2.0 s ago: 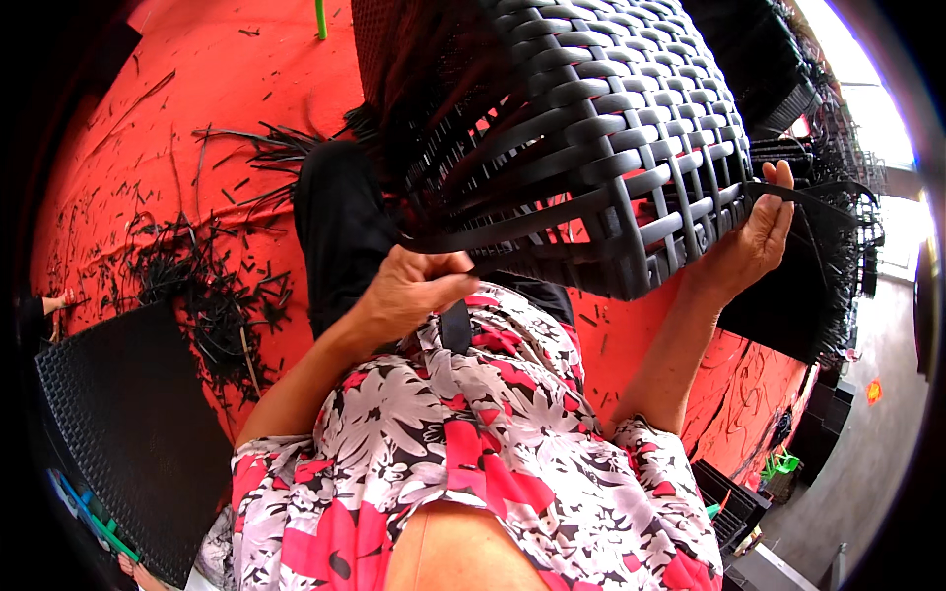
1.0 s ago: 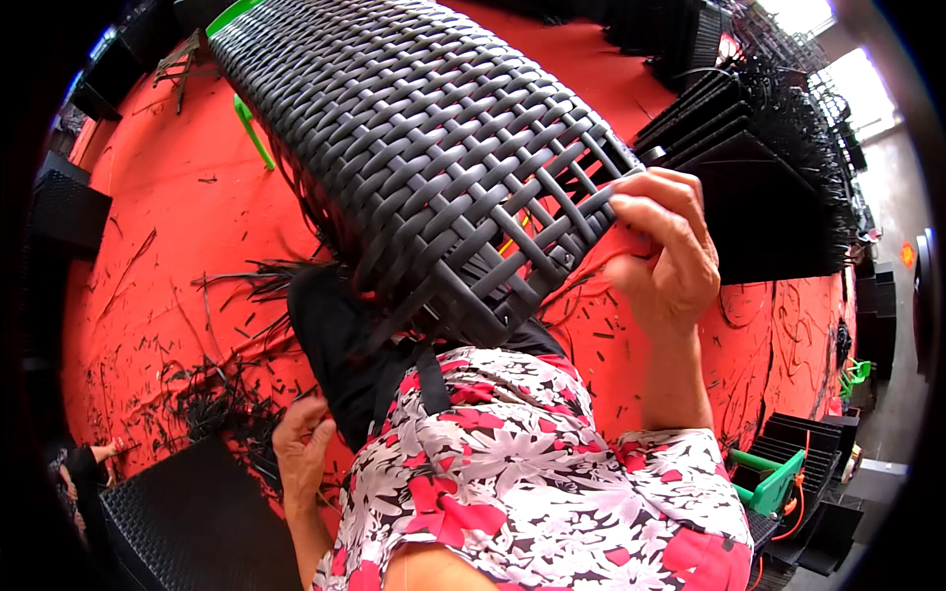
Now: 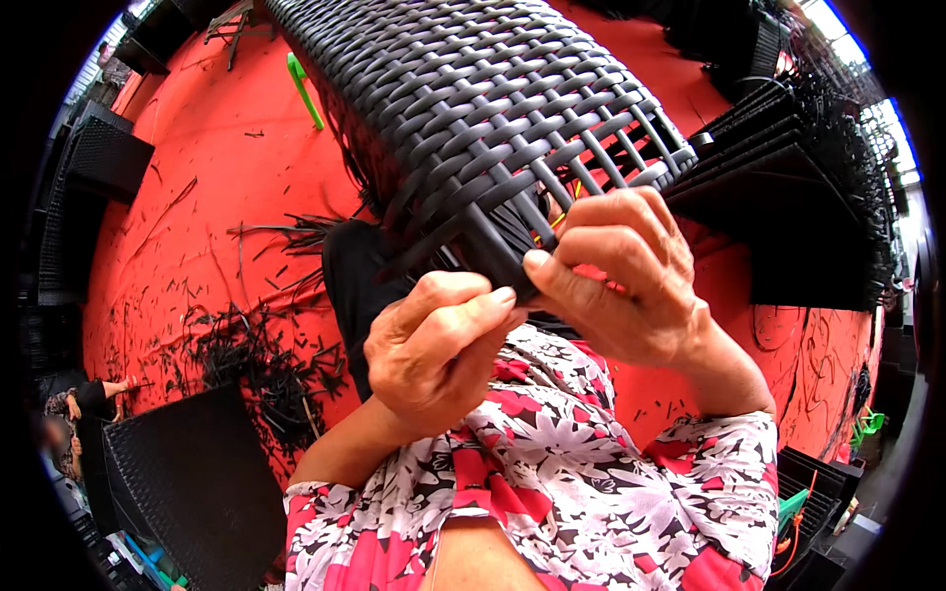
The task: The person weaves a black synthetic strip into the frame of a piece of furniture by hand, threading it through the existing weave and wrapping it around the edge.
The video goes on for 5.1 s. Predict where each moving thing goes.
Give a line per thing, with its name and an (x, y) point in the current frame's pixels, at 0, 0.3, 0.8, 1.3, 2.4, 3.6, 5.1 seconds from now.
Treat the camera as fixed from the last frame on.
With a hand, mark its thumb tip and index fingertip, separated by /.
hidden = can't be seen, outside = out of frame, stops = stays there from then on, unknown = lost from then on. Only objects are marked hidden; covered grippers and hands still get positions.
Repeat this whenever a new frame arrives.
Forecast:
black woven wicker furniture frame: (473, 126) (505, 94) (556, 82) (553, 88) (596, 38) (615, 70) (592, 141)
long black synthetic strip: (714, 148) (714, 148) (714, 148) (714, 148) hidden hidden (817, 145)
left hand: (517, 312)/(512, 296) (491, 333)/(484, 316) (555, 275)/(554, 229) (560, 263)/(555, 233) (597, 232)/(615, 191) (594, 225)/(616, 201) unknown
right hand: (537, 301)/(538, 265) (611, 251)/(638, 176) (582, 261)/(588, 207) (562, 271)/(572, 226) (638, 197)/(657, 157) (640, 221)/(649, 199) outside

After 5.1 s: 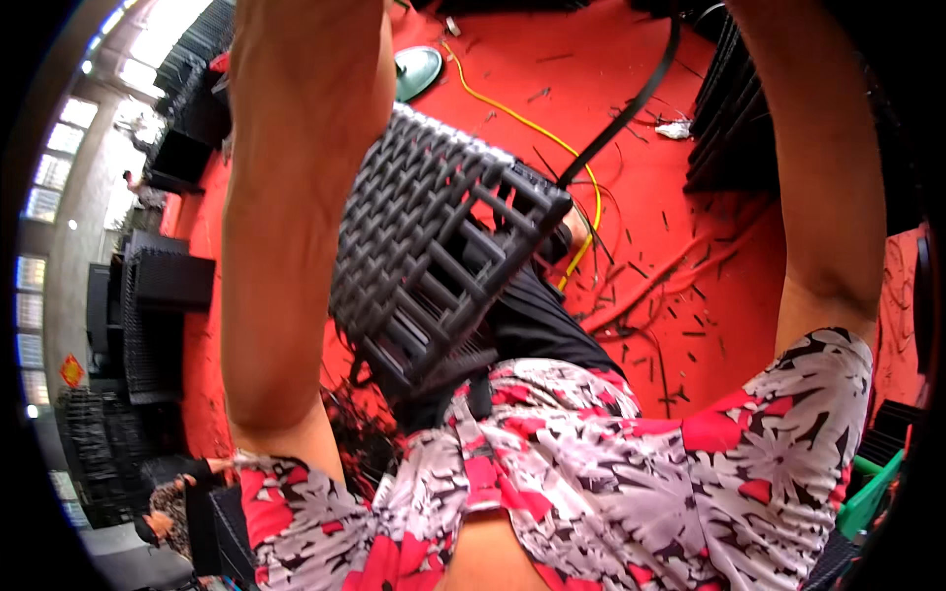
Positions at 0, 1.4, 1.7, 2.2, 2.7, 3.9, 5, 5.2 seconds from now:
long black synthetic strip: (643, 96) (607, 192) (429, 34) (535, 135) (563, 29) outside outside (568, 65)
right hand: (435, 31)/(424, 16) outside outside (608, 91)/(610, 121) (661, 52)/(652, 24) outside outside (741, 5)/(714, 14)

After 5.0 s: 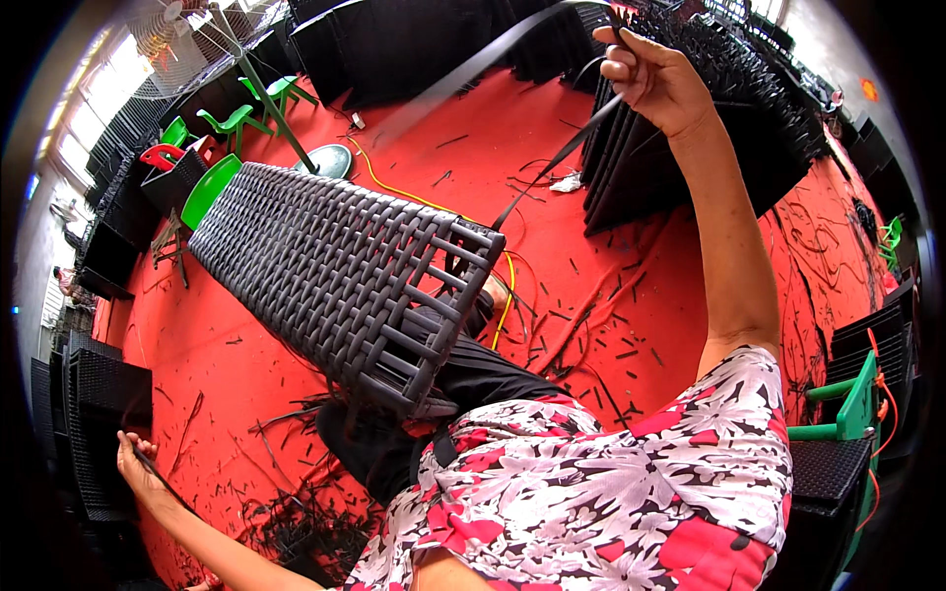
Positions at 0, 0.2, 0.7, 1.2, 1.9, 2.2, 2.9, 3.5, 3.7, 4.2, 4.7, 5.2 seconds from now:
long black synthetic strip: (466, 71) (464, 141) (459, 106) (406, 57) (422, 154) (431, 96) (390, 114) (405, 198) (407, 171) (547, 126) (536, 76) (466, 135)
left hand: (117, 431)/(129, 438) (120, 435)/(132, 444) (167, 431)/(171, 445) (101, 430)/(107, 430) (140, 469)/(150, 479) (186, 475)/(188, 487) (331, 104)/(386, 102) (203, 412)/(227, 437) (173, 418)/(192, 445) (437, 146)/(425, 191) (450, 89)/(456, 115) (419, 178)/(410, 210)
right hand: (621, 30)/(595, 36) (607, 54)/(584, 69) (599, 36)/(588, 33) (572, 0)/(528, 46) (558, 69)/(554, 62) (576, 43)/(595, 79) (427, 25)/(448, 53) (535, 122)/(531, 127) (531, 127)/(528, 123) (448, 104)/(407, 120) (503, 98)/(444, 82) (523, 98)/(525, 98)

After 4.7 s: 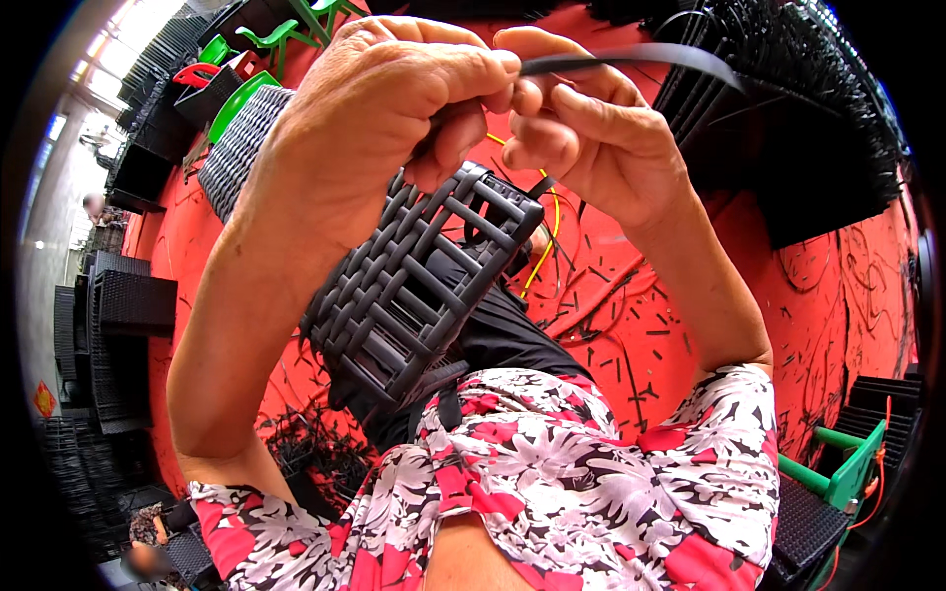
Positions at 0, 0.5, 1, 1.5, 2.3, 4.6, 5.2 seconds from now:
black woven wicker furniture frame: (377, 259) (377, 259) (377, 259) (377, 259) (370, 159) (346, 199) (397, 232)
long black synthetic strip: (621, 55) (522, 109) (481, 188) (492, 213) (542, 202) (542, 218) (402, 281)
left hand: (507, 56)/(512, 88) (460, 155)/(444, 190) (460, 216)/(449, 243) (432, 249)/(421, 267) (444, 240)/(470, 215) (461, 267)/(456, 250) (400, 277)/(391, 273)
right hand: (575, 72)/(502, 39) (599, 75)/(600, 71) (498, 201)/(488, 177) (550, 195)/(545, 175) (577, 206)/(568, 184) (509, 235)/(501, 222) (461, 264)/(443, 235)

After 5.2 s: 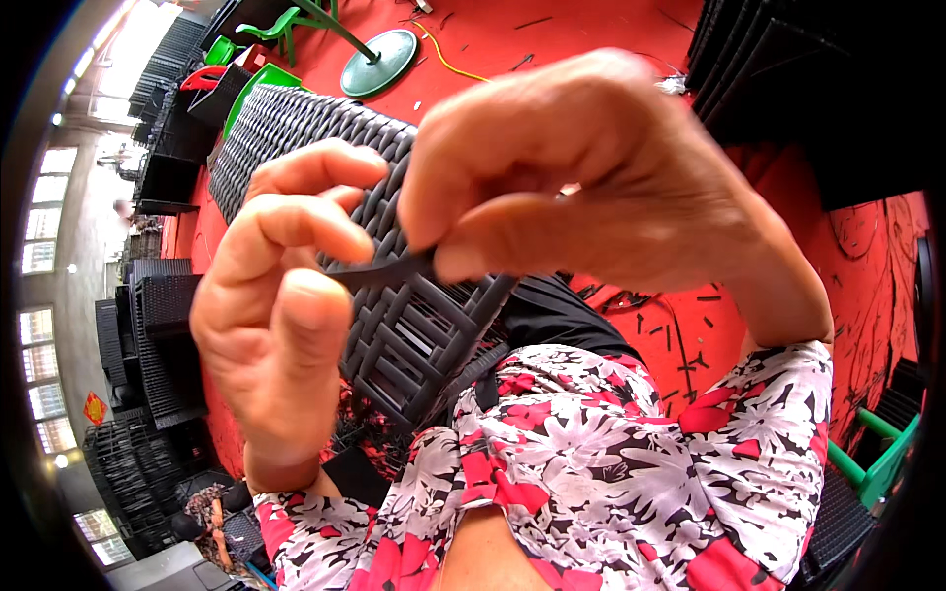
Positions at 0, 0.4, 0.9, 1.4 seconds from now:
black woven wicker furniture frame: (370, 214) (339, 176) (438, 316) (380, 223)
long black synthetic strip: (384, 270) (409, 248) (435, 225) (457, 207)
left hand: (367, 272)/(376, 260) (453, 277)/(446, 260) (398, 297)/(400, 283) (403, 273)/(380, 270)
right hand: (454, 245)/(432, 210) (531, 215)/(532, 195) (435, 244)/(427, 216) (453, 177)/(465, 168)

